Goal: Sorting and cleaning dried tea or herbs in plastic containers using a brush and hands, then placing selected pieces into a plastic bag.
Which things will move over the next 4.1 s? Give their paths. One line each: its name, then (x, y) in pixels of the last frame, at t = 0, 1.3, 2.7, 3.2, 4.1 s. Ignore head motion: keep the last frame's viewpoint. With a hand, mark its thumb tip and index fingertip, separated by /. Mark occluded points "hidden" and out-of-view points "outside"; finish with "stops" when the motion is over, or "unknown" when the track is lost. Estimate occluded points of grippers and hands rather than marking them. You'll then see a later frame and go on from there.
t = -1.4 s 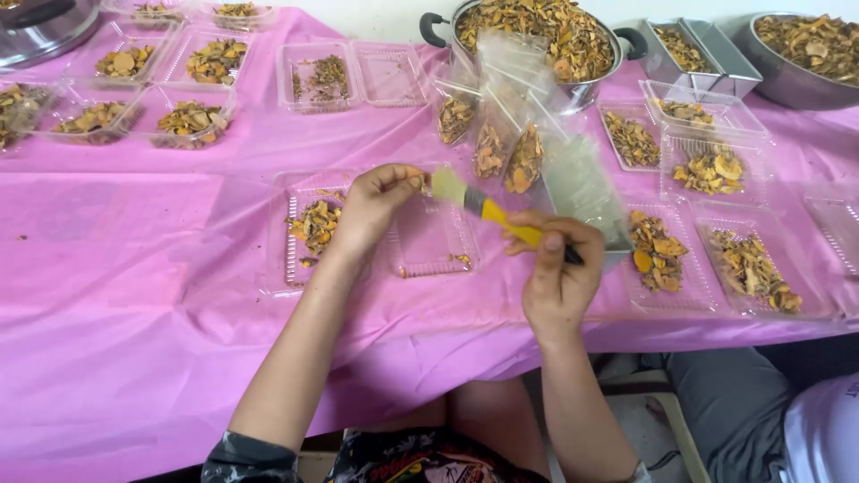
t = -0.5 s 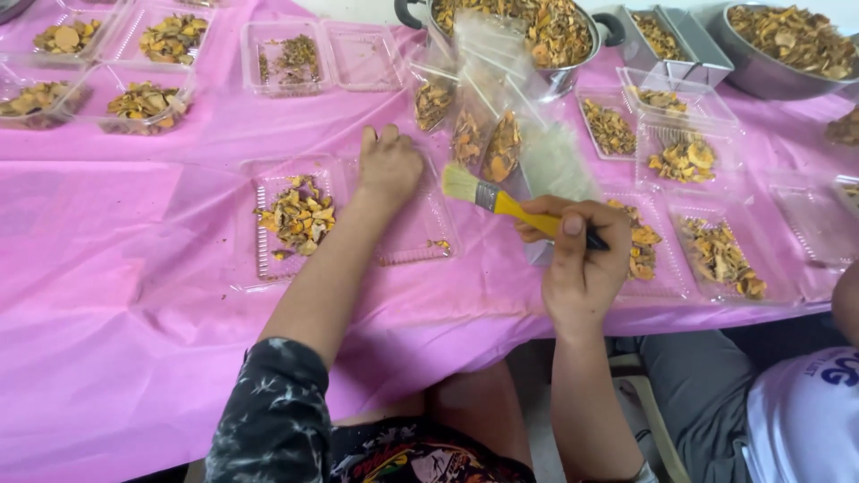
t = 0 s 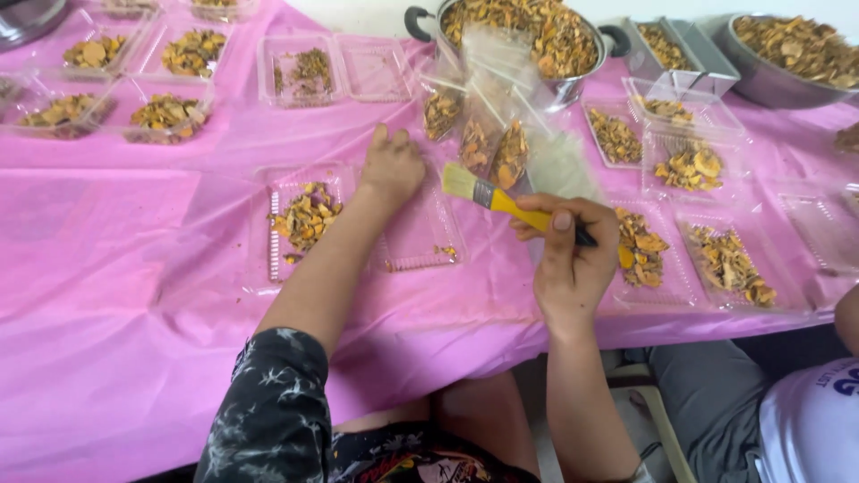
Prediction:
yellow-handled brush: (513, 205) (510, 201) (505, 193) (481, 208) (512, 203)
left hand: (413, 169)/(411, 173) (444, 248)/(440, 238) (434, 185)/(440, 184) (344, 208)/(336, 206) (455, 253)/(446, 241)
right hand: (568, 212)/(558, 206) (565, 213)/(556, 208) (559, 215)/(547, 210) (515, 209)/(505, 209) (554, 212)/(546, 208)

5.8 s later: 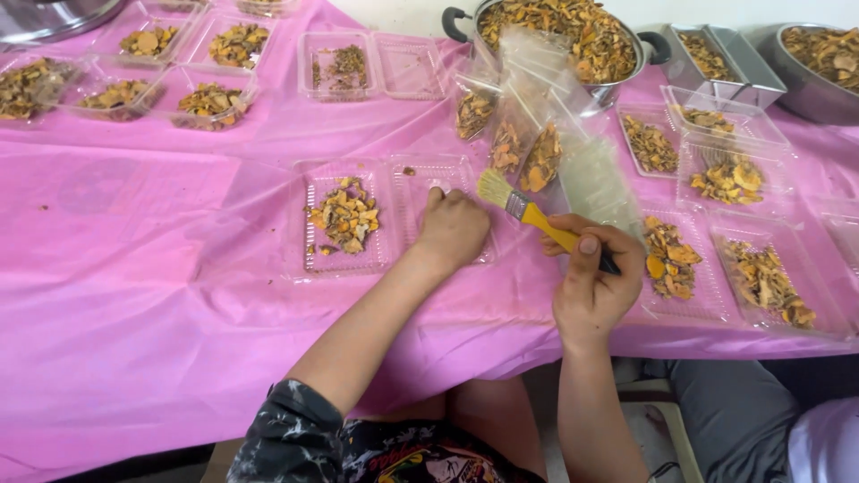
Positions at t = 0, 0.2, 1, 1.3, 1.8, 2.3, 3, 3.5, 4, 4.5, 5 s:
yellow-handled brush: (540, 219) (533, 220) (523, 220) (500, 218) (525, 219) (545, 225) (519, 192) (506, 201) (513, 199) (506, 205) (497, 185)
left hand: (473, 226)/(473, 227) (474, 227)/(472, 227) (462, 175)/(470, 172) (429, 157)/(432, 151) (415, 263)/(413, 248) (415, 190)/(408, 188) (431, 164)/(446, 156) (429, 183)/(436, 170) (429, 187)/(435, 182) (405, 180)/(405, 179) (340, 221)/(341, 215)
right hand: (592, 236)/(588, 230) (591, 236)/(586, 230) (577, 229)/(569, 227) (540, 224)/(526, 222) (583, 234)/(577, 228) (587, 241)/(579, 234) (565, 238)/(556, 227) (554, 232)/(544, 222) (565, 216)/(548, 208) (541, 203)/(530, 203) (499, 233)/(492, 220)

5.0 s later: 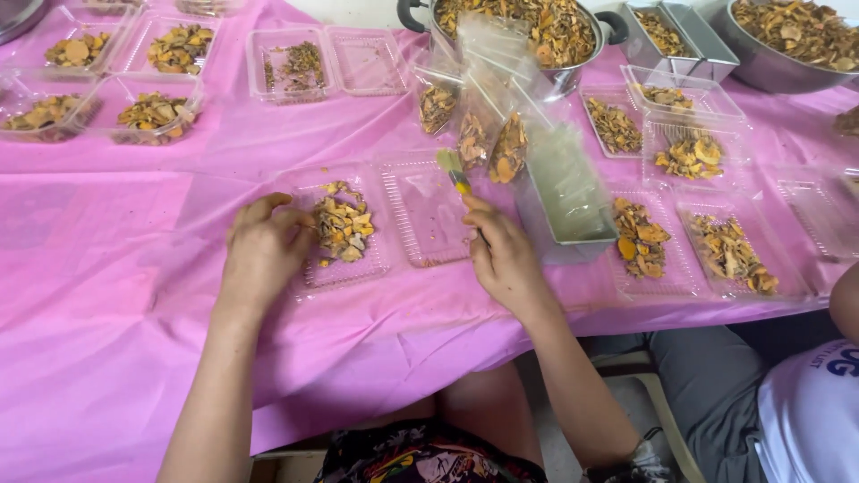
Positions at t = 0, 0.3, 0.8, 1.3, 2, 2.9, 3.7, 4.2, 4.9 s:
yellow-handled brush: (463, 188) (471, 216) (448, 213) stops
small clear zip bag: hidden hidden (613, 202) (496, 320) (421, 266) (345, 240) (256, 242) (282, 231) (291, 192)
portion of dried orange herb slices: (342, 224) (342, 224) (342, 224) (342, 224) (342, 224) hidden (324, 224) (334, 223) (335, 209)
left hand: (308, 231)/(308, 225) (317, 240)/(316, 229) (352, 249)/(350, 247) (515, 410)/(508, 257) (417, 319)/(401, 212) (373, 264)/(323, 187) (302, 273)/(255, 207) (321, 260)/(282, 196) (335, 210)/(293, 153)
right hand: (472, 231)/(464, 218) (479, 268)/(481, 235) (617, 174)/(625, 177) (535, 281)/(532, 288) (406, 268)/(408, 250) (358, 266)/(358, 231) (335, 258)/(312, 209) (339, 213)/(323, 200) (351, 188)/(324, 163)

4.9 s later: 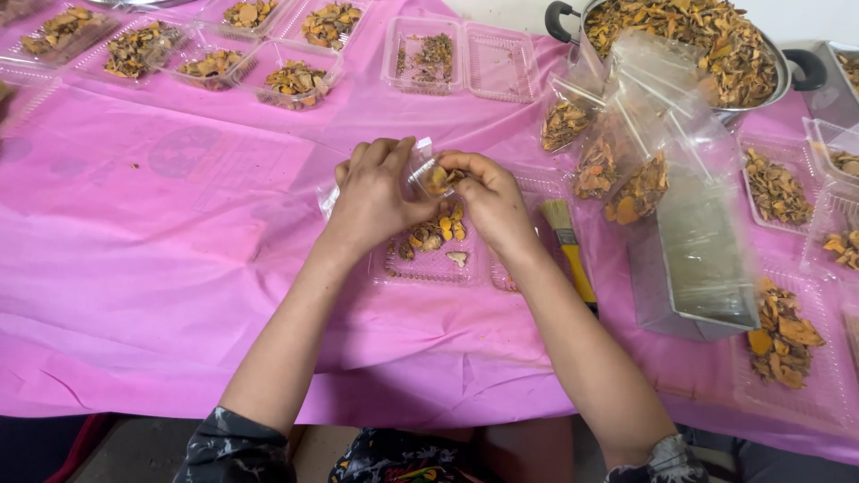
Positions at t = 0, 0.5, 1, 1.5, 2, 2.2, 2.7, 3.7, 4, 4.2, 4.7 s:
small clear zip bag: (400, 181) (415, 181) (327, 192) (379, 206) (411, 180) (408, 175) (333, 187) (369, 177) (366, 176) (367, 181) (398, 193)
portion of dried orange herb slices: (438, 208) (434, 226) (410, 221) (445, 212) (439, 174) (412, 181) (325, 203) (353, 209) (349, 211) (349, 211) (378, 219)
left hand: (437, 209)/(412, 143) (442, 213)/(421, 143) (329, 169)/(318, 119) (412, 242)/(393, 172) (439, 211)/(412, 143) (432, 198)/(400, 128) (362, 209)/(298, 140) (394, 224)/(342, 157) (394, 222)/(335, 155) (390, 220)/(334, 155) (403, 233)/(374, 171)
right hand: (458, 190)/(439, 159) (459, 179)/(439, 139) (403, 257)/(411, 191) (439, 202)/(424, 173) (453, 179)/(427, 143) (441, 145)/(414, 131) (465, 264)/(437, 238) (438, 233)/(422, 211) (425, 273)/(413, 244) (437, 250)/(421, 242) (436, 189)/(423, 150)

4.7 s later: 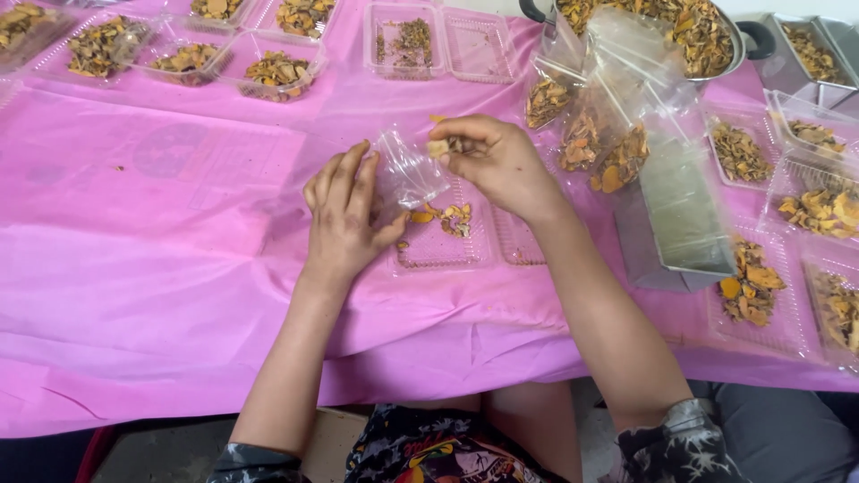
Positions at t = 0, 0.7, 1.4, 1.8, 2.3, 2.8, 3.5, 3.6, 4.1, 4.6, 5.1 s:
small clear zip bag: (400, 174) (332, 176) (355, 174) (366, 177) (394, 178) (366, 175) (390, 179) stops
portion of dried orange herb slices: (383, 201) (332, 189) (351, 196) (359, 199) (376, 205) (363, 191) (374, 202) stops
left hand: (406, 214)/(377, 154) (348, 203)/(292, 149) (378, 205)/(323, 144) (393, 202)/(338, 146) (400, 207)/(371, 159) (379, 203)/(332, 148) (397, 205)/(362, 156) (401, 208)/(369, 160) (396, 208)/(362, 158) (395, 208)/(361, 158) (402, 211)/(366, 161)
right hand: (440, 167)/(426, 129) (465, 226)/(438, 199) (428, 246)/(402, 199) (429, 229)/(418, 230) (413, 153)/(400, 135) (442, 175)/(419, 149) (446, 196)/(433, 189) (450, 164)/(438, 150) (464, 239)/(442, 212) (453, 253)/(447, 251) (467, 176)/(458, 172)

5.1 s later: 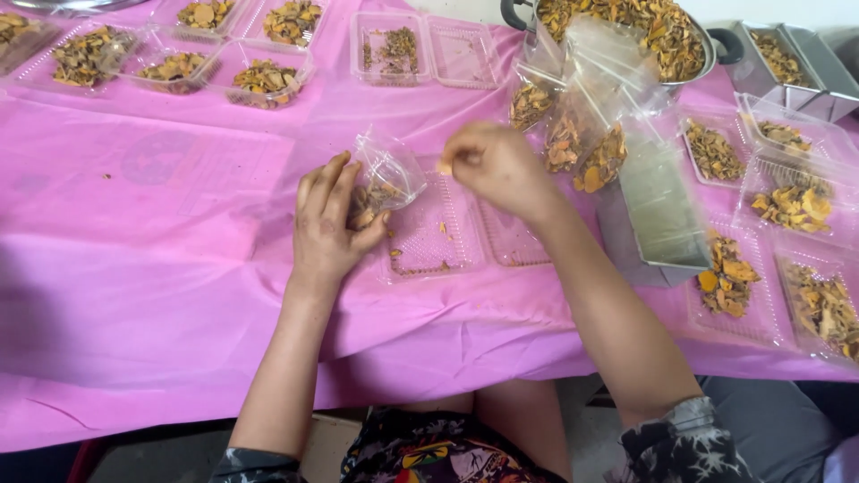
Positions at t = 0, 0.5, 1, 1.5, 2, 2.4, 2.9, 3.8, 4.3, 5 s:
small clear zip bag: (381, 181) (357, 176) (357, 177) (358, 175) (363, 176) (379, 186) (369, 184) (372, 190) (562, 375) (537, 424)
portion of dried orange herb slices: (369, 203) (352, 195) (351, 196) (352, 196) (355, 198) (368, 202) (361, 199) (358, 211) (565, 368) (528, 438)
left hand: (391, 210)/(355, 162) (374, 199)/(332, 154) (373, 203)/(331, 156) (374, 203)/(333, 158) (378, 202)/(338, 156) (386, 214)/(353, 167) (377, 208)/(344, 162) (392, 225)/(347, 172) (443, 370)/(418, 277) (544, 417)/(524, 416)
right hand: (454, 176)/(445, 172) (430, 191)/(407, 170) (390, 247)/(388, 212) (395, 233)/(397, 217) (408, 214)/(407, 209) (409, 152)/(396, 136) (451, 238)/(449, 237) (374, 186)/(392, 126) (591, 350)/(607, 359) (547, 429)/(551, 432)

